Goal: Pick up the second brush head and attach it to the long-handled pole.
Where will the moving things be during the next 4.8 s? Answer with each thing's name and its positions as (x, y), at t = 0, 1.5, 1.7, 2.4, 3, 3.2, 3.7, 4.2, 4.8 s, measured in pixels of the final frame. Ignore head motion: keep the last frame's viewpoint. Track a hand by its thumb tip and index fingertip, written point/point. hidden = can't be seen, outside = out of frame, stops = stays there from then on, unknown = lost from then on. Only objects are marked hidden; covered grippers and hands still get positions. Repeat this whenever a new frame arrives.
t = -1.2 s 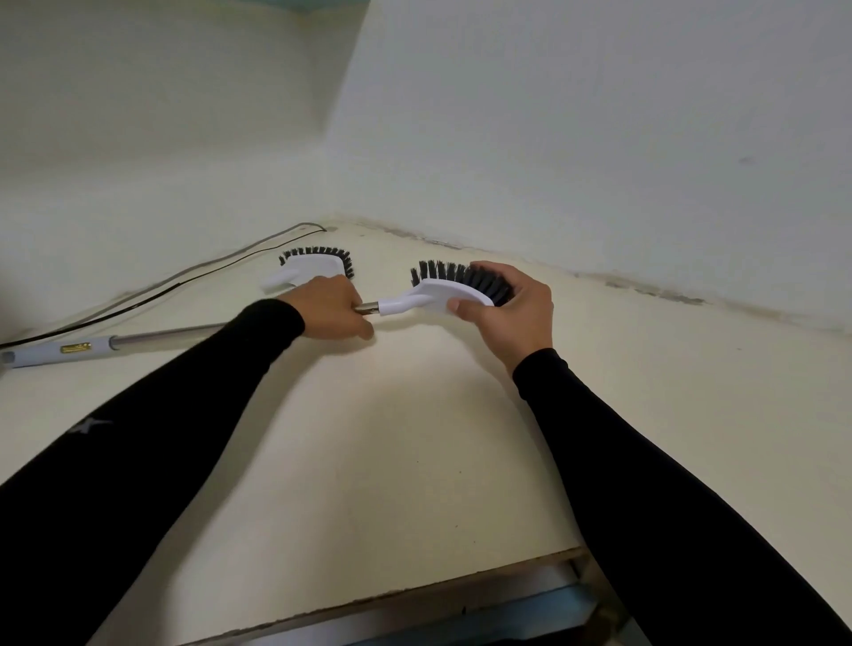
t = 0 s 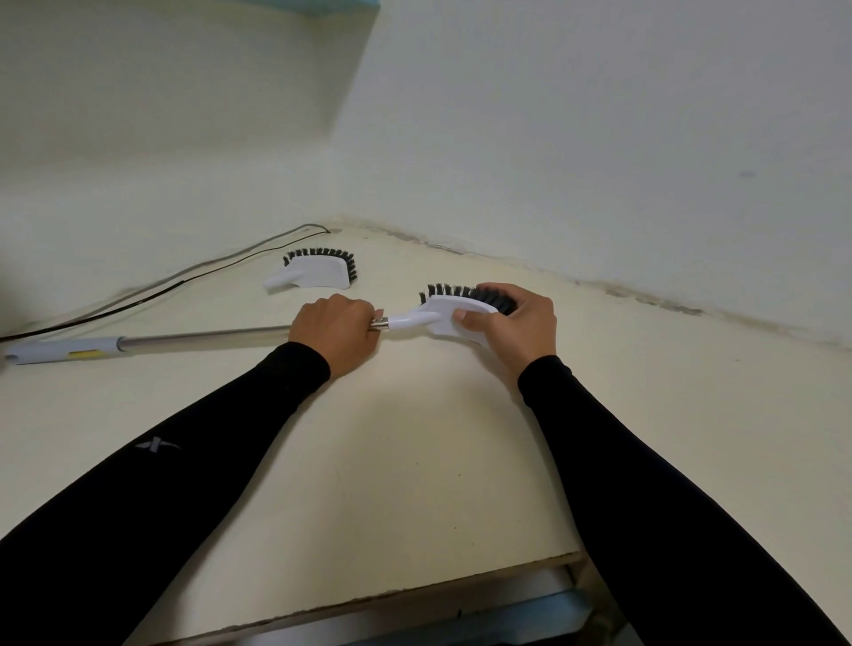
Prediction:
long metal pole with pale grip: (197, 338) (186, 340) (187, 343) (194, 342) (220, 338) (222, 336) (231, 329) stops
white brush head with black bristles: (453, 310) (449, 305) (447, 309) (455, 307) (466, 314) stops
left hand: (369, 316)/(348, 334) (370, 308)/(344, 335) (371, 311)/(344, 337) (339, 344)/(344, 335) (307, 337)/(324, 330) (311, 334)/(327, 322) (324, 328)/(333, 317) (319, 342)/(304, 303) (321, 386)/(300, 364)
right hand: (458, 316)/(471, 296) (452, 311)/(462, 291) (449, 314)/(459, 298) (461, 312)/(478, 294) (474, 318)/(497, 298) (474, 316)/(503, 288) (485, 314)/(510, 286) (479, 323)/(510, 284) (400, 391)/(426, 373)

